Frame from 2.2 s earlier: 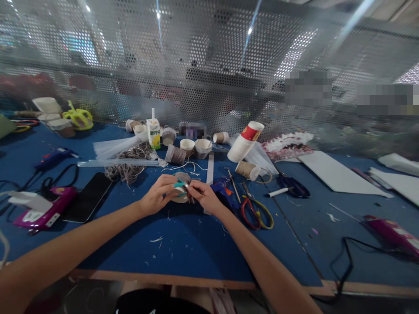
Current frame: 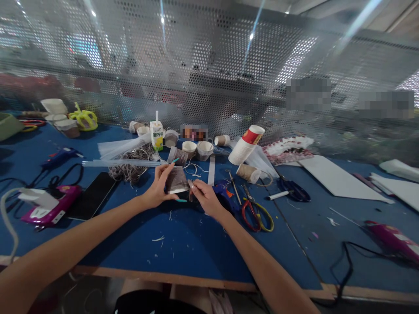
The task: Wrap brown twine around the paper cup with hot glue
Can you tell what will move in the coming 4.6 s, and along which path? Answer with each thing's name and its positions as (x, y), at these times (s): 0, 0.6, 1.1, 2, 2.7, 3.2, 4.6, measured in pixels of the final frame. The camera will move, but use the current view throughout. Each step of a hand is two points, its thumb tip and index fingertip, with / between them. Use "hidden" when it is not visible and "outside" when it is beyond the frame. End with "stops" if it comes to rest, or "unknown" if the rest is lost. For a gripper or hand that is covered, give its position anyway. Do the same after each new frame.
blue hot glue gun: (225, 194) (225, 194) (225, 194) (225, 194) (225, 194) (225, 194) (231, 180)
left hand: (179, 199)/(173, 163) (178, 188)/(169, 161) (180, 191)/(172, 163) (179, 189)/(170, 162) (179, 192)/(169, 163) (179, 196)/(177, 168) (174, 191)/(175, 165)
right hand: (191, 184)/(192, 198) (198, 196)/(195, 196) (181, 197)/(196, 170) (197, 191)/(197, 175) (184, 199)/(197, 169) (191, 193)/(196, 163) (225, 185)/(216, 188)

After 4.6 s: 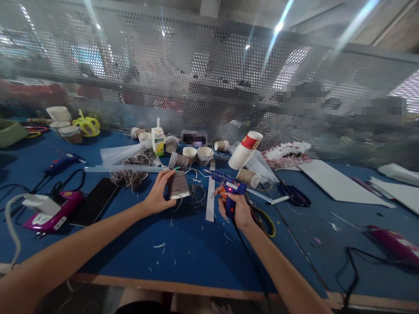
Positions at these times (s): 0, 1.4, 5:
blue hot glue gun: (230, 185) (214, 203) hidden
right hand: (225, 190)/(217, 194) (204, 208)/(207, 211) unknown

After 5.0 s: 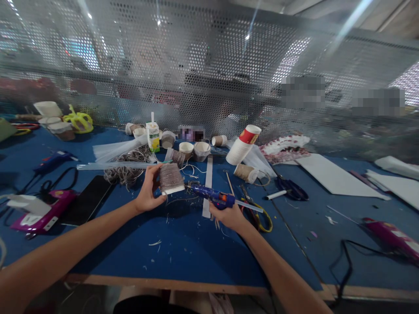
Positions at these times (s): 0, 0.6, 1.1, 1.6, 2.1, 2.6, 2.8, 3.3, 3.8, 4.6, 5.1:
twine-wrapped paper cup: (171, 179) (174, 180) (172, 180) (173, 180) (173, 181) (175, 181) (175, 180) (174, 181) (173, 182) (187, 199) (179, 181)
left hand: (168, 192)/(163, 165) (170, 189)/(168, 164) (172, 188)/(170, 165) (172, 189)/(170, 165) (170, 190)/(168, 166) (171, 191)/(170, 167) (171, 190)/(170, 166) (171, 192)/(169, 167) (170, 194)/(166, 166) (182, 217)/(183, 178) (174, 192)/(170, 168)

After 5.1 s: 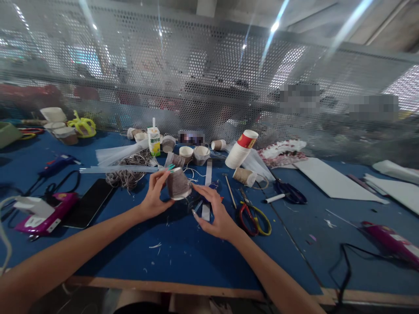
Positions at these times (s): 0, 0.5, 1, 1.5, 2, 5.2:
twine-wrapped paper cup: (179, 184) (169, 176) (171, 178) (185, 192) (181, 188) (175, 179)
left hand: (174, 196)/(170, 171) (168, 185)/(158, 162) (171, 189)/(161, 166) (183, 209)/(179, 178) (180, 203)/(172, 176) (177, 193)/(166, 170)
right hand: (198, 214)/(197, 187) (210, 200)/(219, 187) (217, 200)/(218, 195) (196, 206)/(210, 199) (198, 201)/(209, 199) unknown

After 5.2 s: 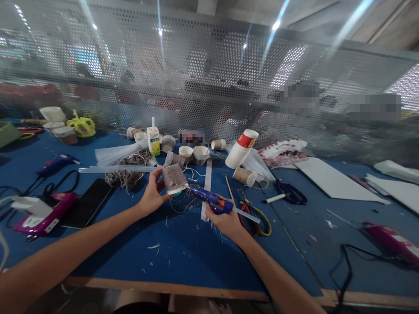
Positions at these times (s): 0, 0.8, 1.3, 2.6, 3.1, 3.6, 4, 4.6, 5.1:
blue hot glue gun: hidden (214, 204) (214, 204) (215, 205) (215, 205) (217, 202) (216, 201) (220, 196) (219, 199)
left hand: (176, 193)/(165, 170) (175, 196)/(166, 169) (175, 195)/(165, 170) (175, 196)/(165, 170) (174, 195)/(163, 169) (172, 195)/(161, 168) (172, 195)/(160, 167) (173, 194)/(174, 169) (170, 193)/(170, 168)

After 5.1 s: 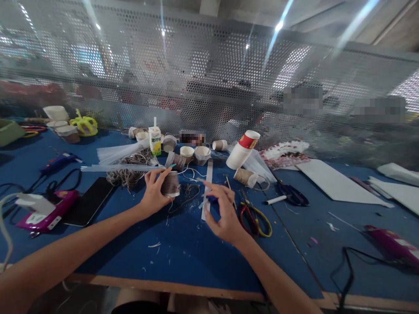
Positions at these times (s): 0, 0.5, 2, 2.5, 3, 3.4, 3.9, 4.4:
right hand: (208, 208)/(205, 196) (199, 228)/(184, 219) (202, 225)/(193, 219) (204, 218)/(203, 217) (203, 219)/(201, 220) (213, 202)/(214, 203) (204, 223)/(200, 220) (205, 220)/(203, 215)

